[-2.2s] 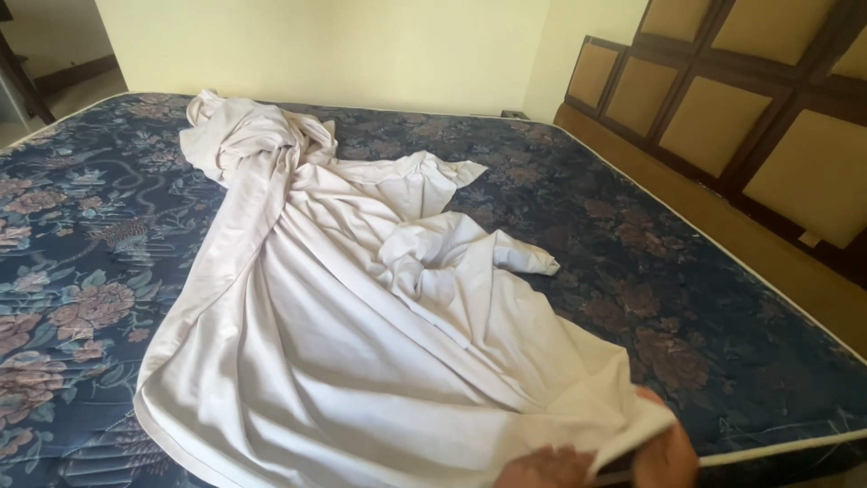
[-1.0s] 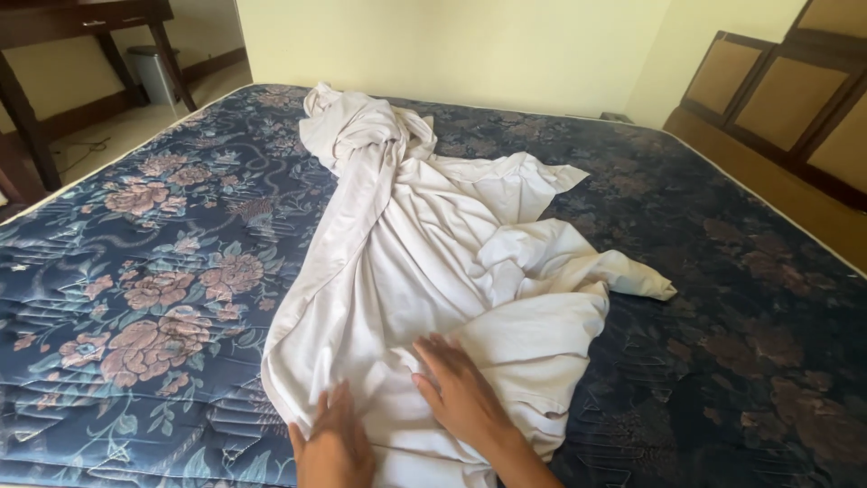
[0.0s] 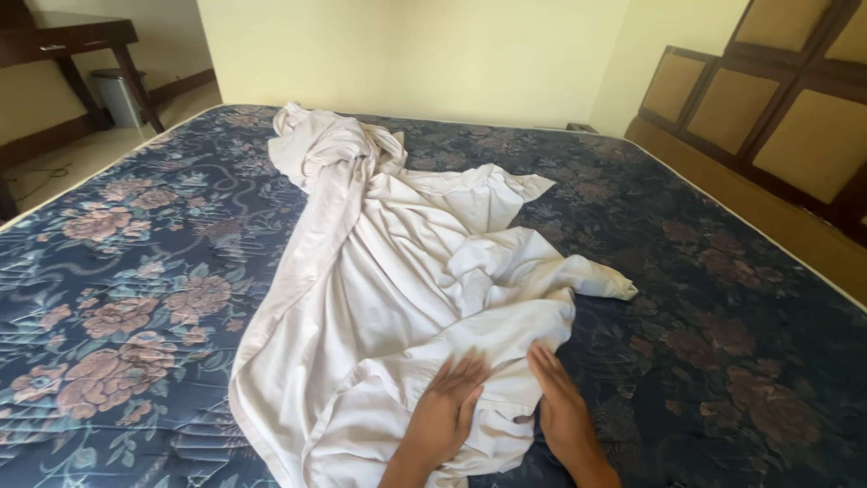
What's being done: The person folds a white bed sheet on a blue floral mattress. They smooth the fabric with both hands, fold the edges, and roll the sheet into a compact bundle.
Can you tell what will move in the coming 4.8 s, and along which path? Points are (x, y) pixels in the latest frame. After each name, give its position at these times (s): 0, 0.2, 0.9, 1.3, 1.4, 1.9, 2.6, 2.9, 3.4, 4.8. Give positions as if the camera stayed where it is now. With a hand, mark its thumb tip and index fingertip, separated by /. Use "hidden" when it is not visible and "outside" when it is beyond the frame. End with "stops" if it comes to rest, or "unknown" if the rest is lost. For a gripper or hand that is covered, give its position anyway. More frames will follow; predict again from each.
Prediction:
white bed sheet: (400, 282) (388, 280) (388, 270) (393, 269) (393, 268) (407, 265) (397, 267) (399, 267) (398, 275) (417, 205)
left hand: (477, 392)/(487, 373) (448, 386)/(461, 361) (269, 395)/(276, 382) (337, 378)/(346, 341) (389, 372)/(401, 342) (412, 365)/(417, 334) (351, 356)/(358, 333) (372, 363)/(367, 322) (378, 369)/(382, 341) (372, 231)/(374, 219)
right hand: (547, 390)/(530, 352) (527, 362)/(514, 322) (339, 363)/(327, 343) (410, 368)/(398, 325) (439, 367)/(431, 325) (495, 346)/(493, 321) (527, 342)/(517, 322) (496, 374)/(496, 330) (483, 376)/(477, 359) (440, 208)/(441, 199)

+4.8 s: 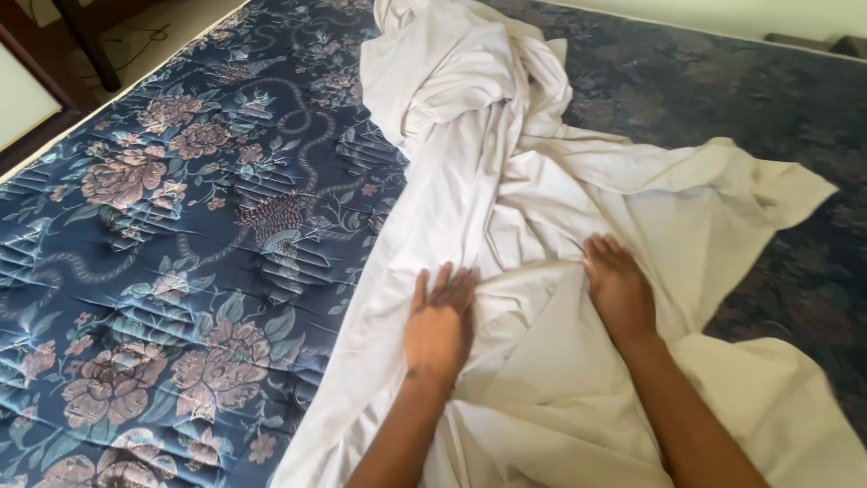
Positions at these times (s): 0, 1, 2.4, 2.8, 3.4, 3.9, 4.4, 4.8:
white bed sheet: (549, 258) (531, 276) outside outside (548, 469) (519, 482) (526, 476) (528, 439)
left hand: (464, 299)/(472, 275) (453, 383)/(436, 327) outside outside outside outside outside outside
right hand: (586, 261)/(591, 242) (488, 356)/(454, 321) outside outside outside outside outside outside

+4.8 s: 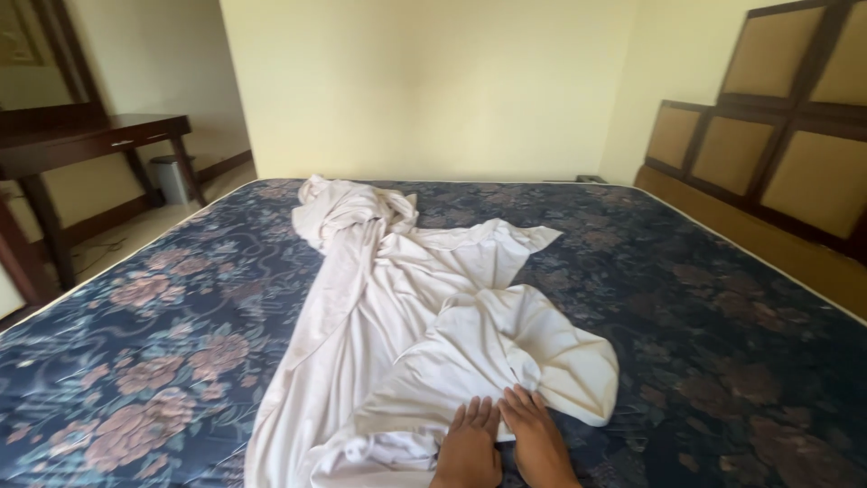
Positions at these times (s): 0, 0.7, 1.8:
left hand: (493, 450)/(493, 404) (482, 432)/(474, 387) (404, 382)/(393, 351)
right hand: (518, 425)/(502, 400) (511, 418)/(492, 386) (443, 379)/(432, 355)

